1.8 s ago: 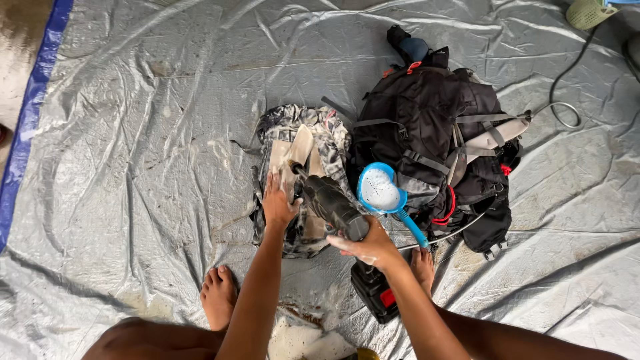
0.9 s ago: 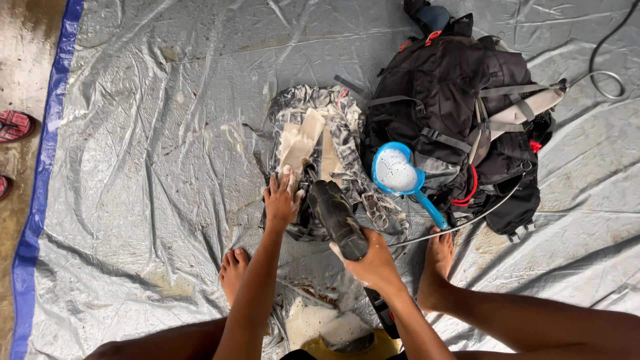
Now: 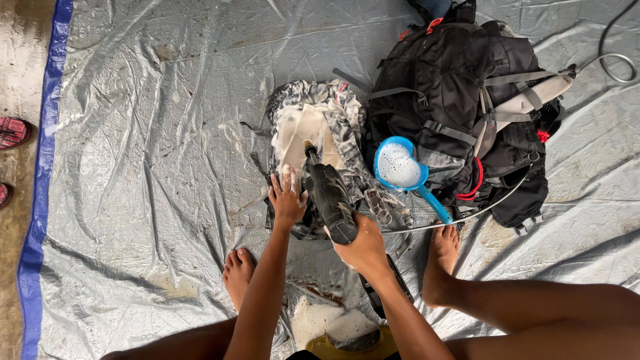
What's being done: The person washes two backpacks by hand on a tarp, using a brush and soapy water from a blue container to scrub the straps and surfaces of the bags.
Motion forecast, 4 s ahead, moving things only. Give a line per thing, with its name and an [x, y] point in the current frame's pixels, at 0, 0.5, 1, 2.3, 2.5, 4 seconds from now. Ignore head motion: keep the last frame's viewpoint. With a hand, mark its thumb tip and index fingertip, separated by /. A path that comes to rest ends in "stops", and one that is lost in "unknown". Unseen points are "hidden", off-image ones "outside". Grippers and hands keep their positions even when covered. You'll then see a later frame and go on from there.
black cordless pressure washer gun: [336, 212] [332, 205] [331, 200] [338, 199] [339, 198] [359, 204]
left hand: [307, 192]/[293, 170] [308, 195]/[293, 172] [314, 201]/[293, 170] [296, 191]/[306, 164] [296, 192]/[305, 164] [297, 188]/[293, 165]
right hand: [334, 234]/[341, 230] [336, 230]/[337, 225] [335, 225]/[339, 221] [339, 220]/[343, 215] [339, 220]/[344, 215] [346, 227]/[364, 217]

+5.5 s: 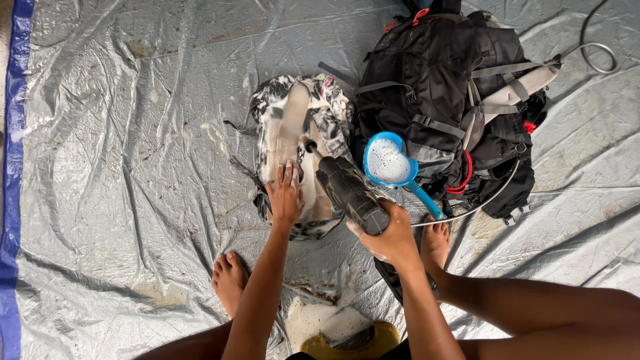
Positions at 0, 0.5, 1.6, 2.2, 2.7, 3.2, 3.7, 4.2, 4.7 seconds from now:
black cordless pressure washer gun: [359, 202] [345, 203] [338, 199] [339, 198] [344, 201] [356, 202] [360, 209] [357, 210] [362, 217]
right hand: [351, 223]/[366, 218] [343, 223]/[356, 219] [336, 219]/[348, 216] [335, 218]/[348, 215] [339, 227]/[357, 218] [349, 231]/[367, 223] [358, 233]/[375, 223] [356, 236]/[373, 228] [361, 241]/[377, 232]

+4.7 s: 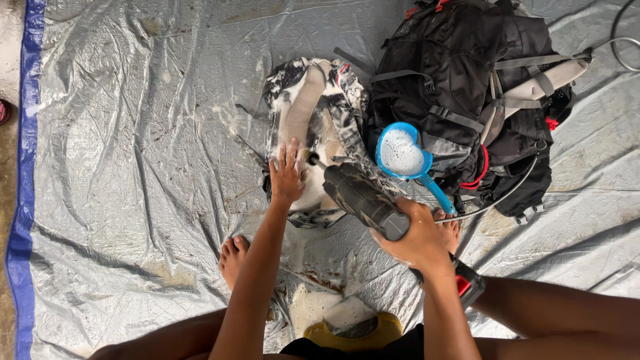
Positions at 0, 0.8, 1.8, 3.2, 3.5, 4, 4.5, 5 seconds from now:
black cordless pressure washer gun: [374, 207] [379, 206] [335, 255] [355, 212] [356, 209] [357, 196] [343, 195] [338, 199]
small soapy backpack with beige straps: [315, 141] [314, 140] [316, 141] [314, 133] [316, 128] [319, 113] [321, 108] [323, 107]
left hand: [304, 181]/[300, 153] [295, 187]/[289, 141] [290, 181]/[294, 142] [323, 222]/[310, 158] [310, 195]/[313, 145] [302, 197]/[303, 150] [292, 186]/[302, 148] [287, 182]/[293, 152]
right hand: [371, 231]/[389, 223] [380, 227]/[396, 220] [357, 270]/[353, 260] [367, 229]/[374, 221] [367, 228]/[366, 181] [368, 220]/[368, 167] [366, 221]/[347, 163] [358, 219]/[338, 170]

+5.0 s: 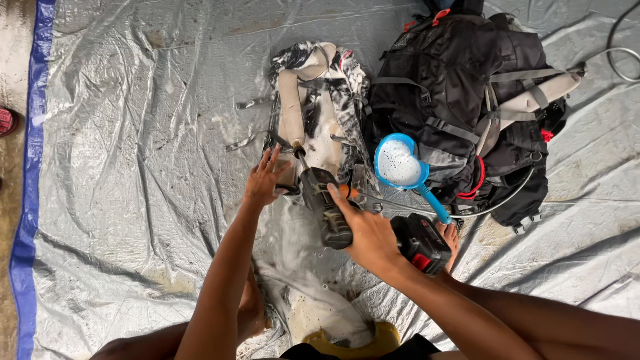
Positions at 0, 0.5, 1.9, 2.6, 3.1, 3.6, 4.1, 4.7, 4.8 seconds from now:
black cordless pressure washer gun: [330, 214] [327, 227] [346, 208] [342, 222] [340, 224] [344, 210] [344, 186] [336, 172] [337, 169]
left hand: [284, 193]/[290, 164] [280, 194]/[287, 165] [264, 143]/[258, 149] [263, 178]/[269, 153] [265, 183]/[275, 160] [268, 172]/[269, 146] [268, 145]/[255, 121] [262, 156]/[239, 131] [263, 161]/[244, 136]
right hand: [349, 234]/[330, 186] [346, 249]/[327, 200] [365, 238]/[342, 179] [364, 249]/[334, 193] [362, 251]/[334, 194] [350, 233]/[334, 178] [358, 213]/[342, 157] [348, 195]/[336, 143] [349, 193]/[337, 141]

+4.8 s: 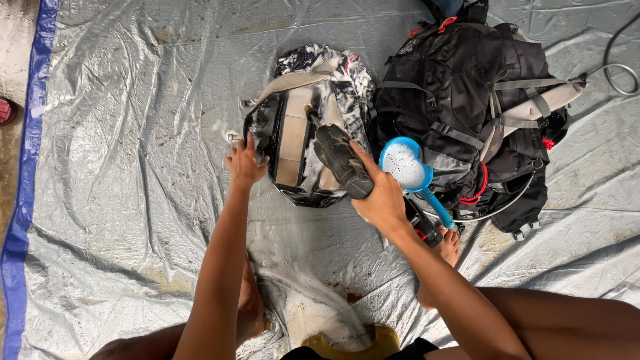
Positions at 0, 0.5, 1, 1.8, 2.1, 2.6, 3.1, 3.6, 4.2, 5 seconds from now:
black cordless pressure washer gun: [349, 168] [352, 170] [357, 172] [367, 172] [371, 170] [361, 188] [387, 188] [397, 200] [399, 209] [369, 197]
small soapy backpack with beige straps: [317, 125] [319, 128] [318, 128] [318, 129] [319, 128] [317, 124] [315, 127] [315, 126] [316, 125] [309, 144]
left hand: [268, 160]/[250, 133] [295, 194]/[296, 159] [302, 196]/[298, 163] [302, 217]/[307, 186] [299, 215]/[308, 187] [276, 172]/[290, 156] [286, 183]/[299, 166] [301, 183]/[299, 167] [303, 186]/[293, 162] [307, 201]/[285, 196]
right hand: [360, 193]/[350, 140] [361, 198]/[354, 144] [359, 196]/[354, 142] [366, 193]/[366, 143] [364, 191]/[366, 141] [364, 214]/[356, 162] [386, 214]/[377, 163] [406, 229]/[392, 175] [421, 234]/[391, 181] [386, 220]/[369, 170]

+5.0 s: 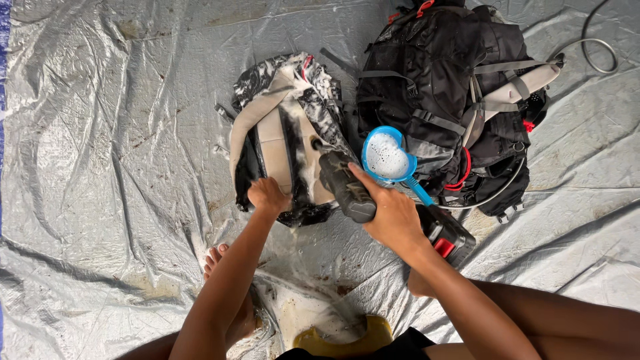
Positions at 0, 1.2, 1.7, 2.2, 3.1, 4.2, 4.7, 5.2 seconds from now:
black cordless pressure washer gun: [351, 193] [400, 198] [410, 193] [399, 202] [390, 207] [391, 204] [393, 199] [409, 219]
left hand: [292, 198]/[270, 195] [344, 145]/[327, 142] [321, 116]/[312, 122] [294, 133]/[285, 121] [270, 108]/[261, 108] [245, 116]/[246, 113] [273, 157]/[288, 144] [310, 180]/[313, 159]
right hand: [369, 215]/[350, 165] [425, 233]/[396, 168] [432, 233]/[406, 161] [426, 230]/[390, 168] [422, 229]/[380, 175] [416, 224]/[382, 174] [412, 221]/[386, 171] [433, 236]/[394, 189]

